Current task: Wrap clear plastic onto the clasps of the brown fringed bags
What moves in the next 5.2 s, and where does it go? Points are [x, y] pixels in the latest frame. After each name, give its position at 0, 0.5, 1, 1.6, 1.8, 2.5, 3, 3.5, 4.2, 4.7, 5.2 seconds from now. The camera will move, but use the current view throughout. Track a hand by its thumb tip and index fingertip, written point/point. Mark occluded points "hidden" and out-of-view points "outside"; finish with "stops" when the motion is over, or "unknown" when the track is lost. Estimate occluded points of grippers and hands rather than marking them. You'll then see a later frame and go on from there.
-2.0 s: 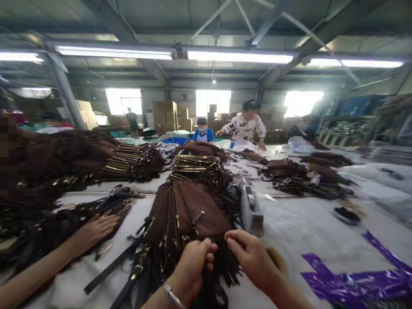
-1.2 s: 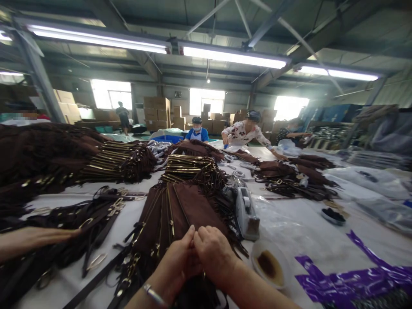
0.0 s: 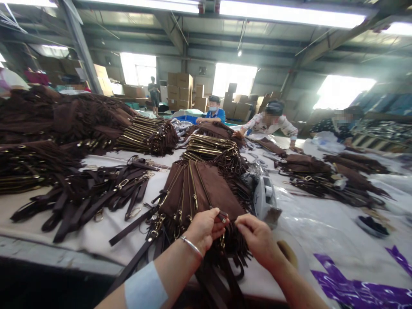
brown fringed bag: [217, 189] [216, 188] [217, 189] [223, 192] [220, 184] [204, 178] [206, 179] [206, 180] [206, 179] [205, 178] [200, 181]
right hand: [240, 226]/[235, 229] [223, 214]/[222, 223] [222, 225]/[220, 228] [241, 204]/[231, 205] [233, 185]/[222, 186] [256, 253]/[248, 251] [294, 254]/[288, 252] [307, 222]/[303, 228] [306, 223]/[305, 225] unknown

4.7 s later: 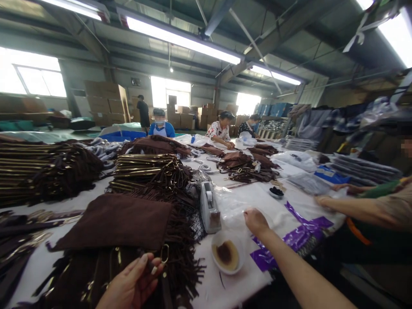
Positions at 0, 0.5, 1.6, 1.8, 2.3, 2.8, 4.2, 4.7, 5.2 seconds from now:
brown fringed bag: [119, 221] [113, 229] [113, 232] [112, 232] [110, 232] [110, 235] [119, 233] [131, 232] [133, 230]
small clear plastic sleeve: hidden [169, 245] [168, 286] [166, 288] [163, 296] [159, 290] [148, 285] [181, 276] [176, 276]
left hand: [153, 263]/[152, 256] [143, 263]/[144, 267] [150, 258]/[153, 258] [148, 260]/[152, 261] [148, 260]/[153, 261] [148, 262]/[154, 265] [147, 276]/[149, 275] [158, 235]/[162, 240] [157, 233]/[161, 235]

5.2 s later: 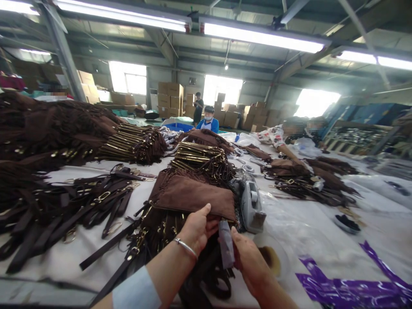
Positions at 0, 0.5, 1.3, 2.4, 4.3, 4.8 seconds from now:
small clear plastic sleeve: [226, 244] [218, 256] [217, 244] hidden hidden [215, 246]
left hand: [212, 206]/[214, 209] [210, 211]/[212, 213] [222, 224]/[220, 236] [219, 245]/[217, 253] unknown
right hand: [231, 228]/[224, 244] [216, 245]/[222, 256] [223, 230]/[222, 241] [221, 241]/[217, 245] [264, 224]/[263, 226] [221, 246]/[225, 259]

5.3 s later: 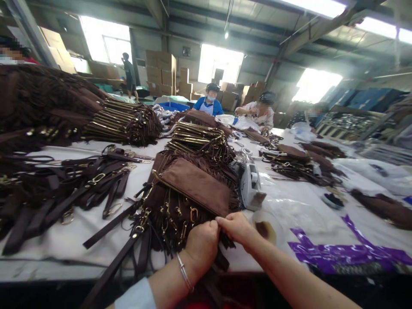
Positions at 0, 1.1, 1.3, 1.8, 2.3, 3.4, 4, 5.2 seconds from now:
brown fringed bag: [196, 185] [198, 185] [198, 185] [197, 186] [202, 184] [209, 160] [202, 158] [195, 157]
small clear plastic sleeve: hidden [218, 224] [218, 223] [221, 224] [219, 238] [218, 192] [179, 176] [179, 176]
left hand: [213, 231]/[217, 234] [217, 223]/[218, 233] [220, 221]/[220, 233] [224, 224]/[223, 240] [227, 226]/[226, 237] [216, 156]/[209, 161] [227, 212]/[225, 223] [212, 202]/[211, 210]
right hand: [217, 219]/[225, 231] [221, 227]/[218, 232] [224, 230]/[223, 237] [222, 221]/[219, 222] [227, 216]/[224, 219] [229, 223]/[225, 213] [230, 221]/[224, 233] [232, 191]/[229, 184]

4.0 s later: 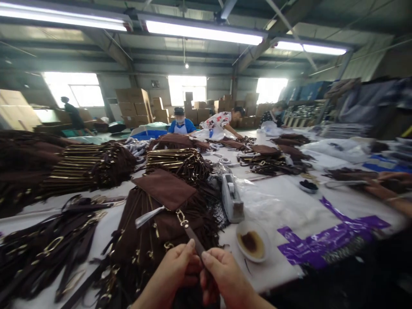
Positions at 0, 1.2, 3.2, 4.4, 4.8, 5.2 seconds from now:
brown fringed bag: [165, 189] [162, 187] [157, 190] [159, 197] stops
long clear plastic sleeve: hidden hidden hidden [225, 295] [228, 303] outside
left hand: [199, 241]/[201, 255] [185, 234]/[189, 242] [181, 238]/[188, 246] [195, 270]/[198, 270] [207, 261]/[207, 263] [210, 270]/[206, 272]
right hand: [201, 252]/[200, 268] [211, 211]/[207, 204] unknown

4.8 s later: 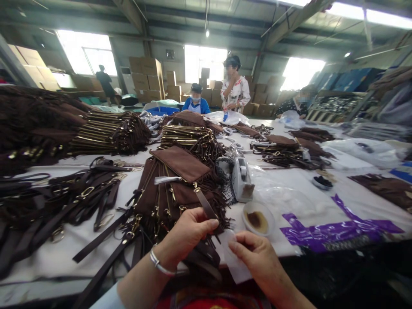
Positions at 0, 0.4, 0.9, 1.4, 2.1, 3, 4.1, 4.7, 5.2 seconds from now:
brown fringed bag: [181, 163] [179, 163] [184, 167] [185, 170] [181, 173] [182, 173] [181, 171] [181, 172] [176, 177]
long clear plastic sleeve: [234, 256] [227, 259] [241, 274] [224, 242] [215, 232] [209, 221] [204, 233] [190, 232] [171, 218]
left hand: [221, 222]/[219, 224] [221, 230]/[217, 232] [204, 189]/[206, 192] [206, 194]/[207, 198] [202, 203]/[204, 212] [200, 199]/[206, 204] [199, 196]/[199, 199] [190, 213]/[194, 217] [179, 222]/[176, 227]
right hand: [228, 243]/[228, 250] [218, 236]/[215, 236] [238, 256]/[235, 265] [215, 205]/[212, 214] [198, 193]/[199, 201] [204, 198]/[206, 208] [205, 247]/[210, 260] [202, 238]/[202, 249] [177, 220]/[177, 222]

